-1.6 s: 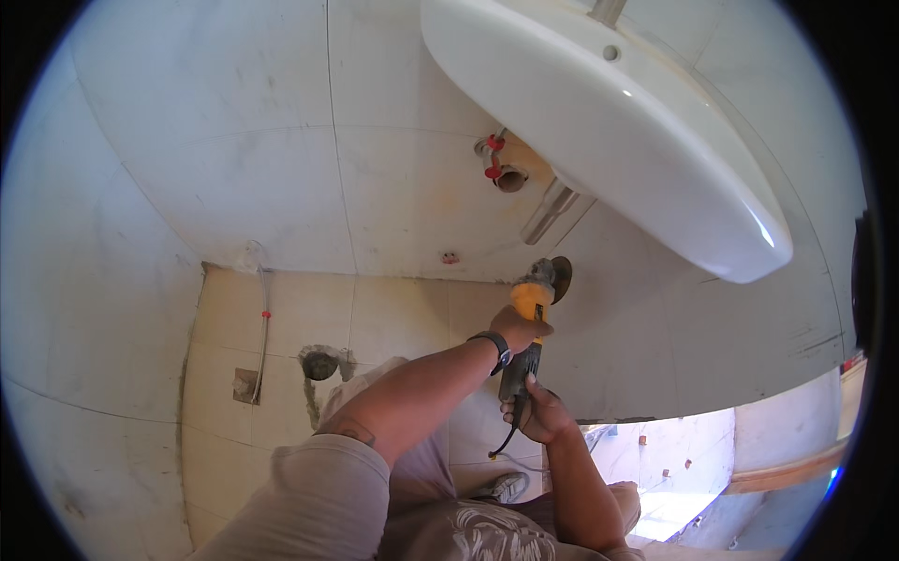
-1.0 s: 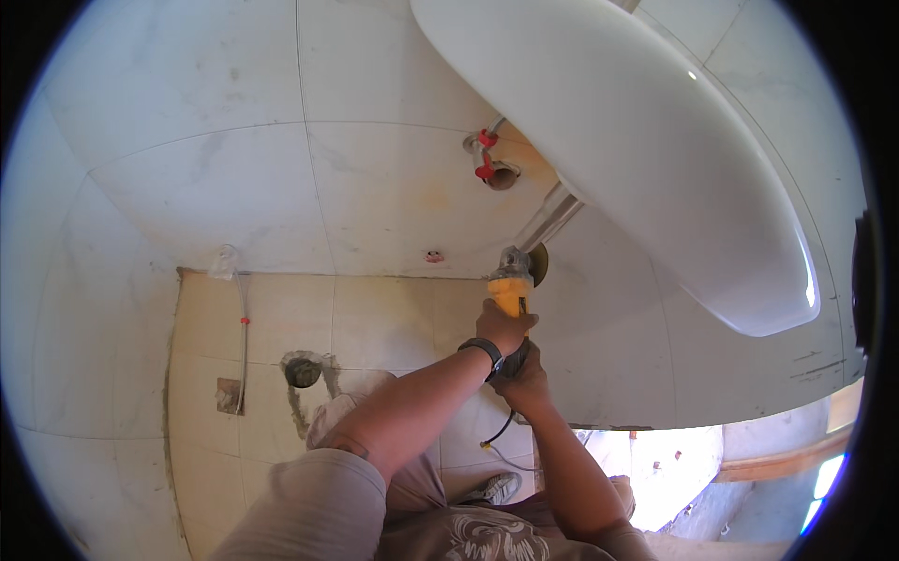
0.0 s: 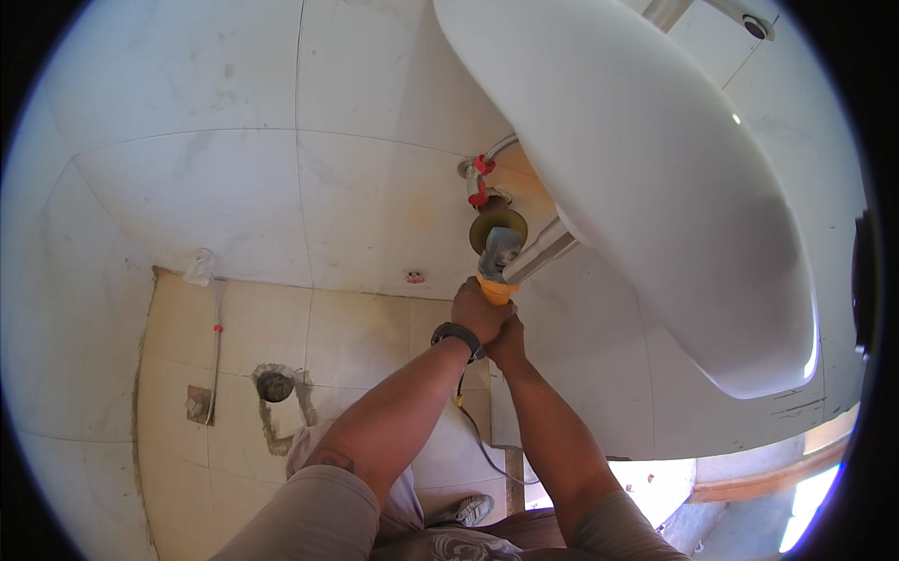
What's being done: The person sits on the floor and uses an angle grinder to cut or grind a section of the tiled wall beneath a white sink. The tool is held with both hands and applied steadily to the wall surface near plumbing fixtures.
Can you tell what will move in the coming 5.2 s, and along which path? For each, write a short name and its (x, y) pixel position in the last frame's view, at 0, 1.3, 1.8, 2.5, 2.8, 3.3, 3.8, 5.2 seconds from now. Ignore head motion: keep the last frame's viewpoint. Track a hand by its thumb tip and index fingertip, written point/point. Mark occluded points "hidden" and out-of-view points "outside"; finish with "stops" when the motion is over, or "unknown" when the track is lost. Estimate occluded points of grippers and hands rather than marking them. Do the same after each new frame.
yellow angle grinder: (499, 271) (520, 257) (511, 256) (511, 255) (510, 253) stops
left hand: (508, 309)/(482, 286) (517, 296)/(495, 276) (514, 291)/(493, 273) stops
right hand: (470, 318)/(492, 295) (488, 309)/(509, 280) (485, 309)/(505, 278) (484, 305)/(499, 278) stops

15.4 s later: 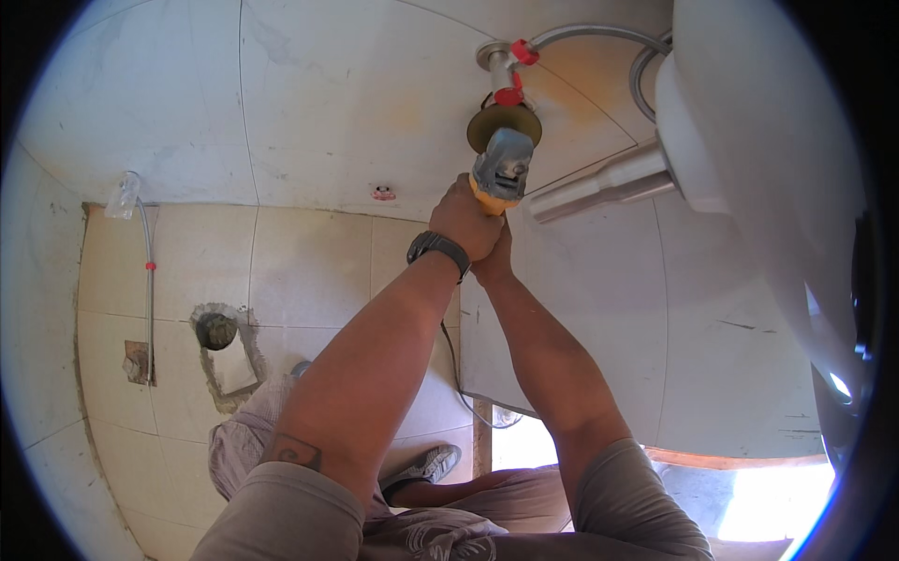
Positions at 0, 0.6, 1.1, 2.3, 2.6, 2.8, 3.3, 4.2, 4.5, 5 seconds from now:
yellow angle grinder: (500, 174) (498, 174) (500, 173) (477, 172) (484, 167) (484, 167) (488, 168) (495, 173) stops
right hand: (481, 214)/(476, 196) (450, 227)/(476, 197) (451, 233)/(477, 202) (441, 231)/(471, 192) (441, 230)/(469, 195) (443, 229)/(472, 196) (445, 230)/(476, 199) (445, 236)/(471, 208) (446, 237)/(469, 211) (444, 239)/(464, 213)

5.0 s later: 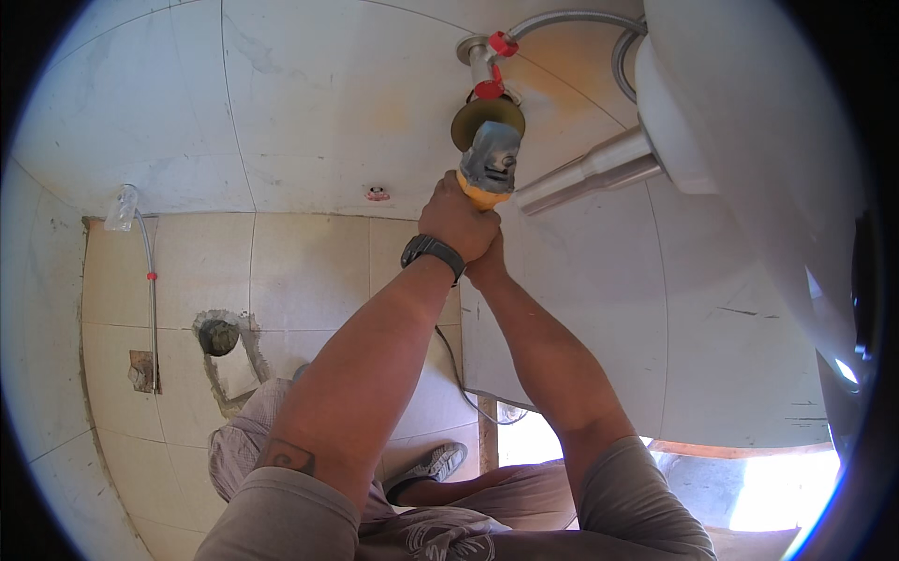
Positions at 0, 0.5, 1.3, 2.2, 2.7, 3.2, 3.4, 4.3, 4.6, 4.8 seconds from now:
yellow angle grinder: (487, 168) (486, 173) (479, 181) (477, 181) (480, 179) (479, 180) (478, 184) (476, 179) (484, 183) (483, 182)

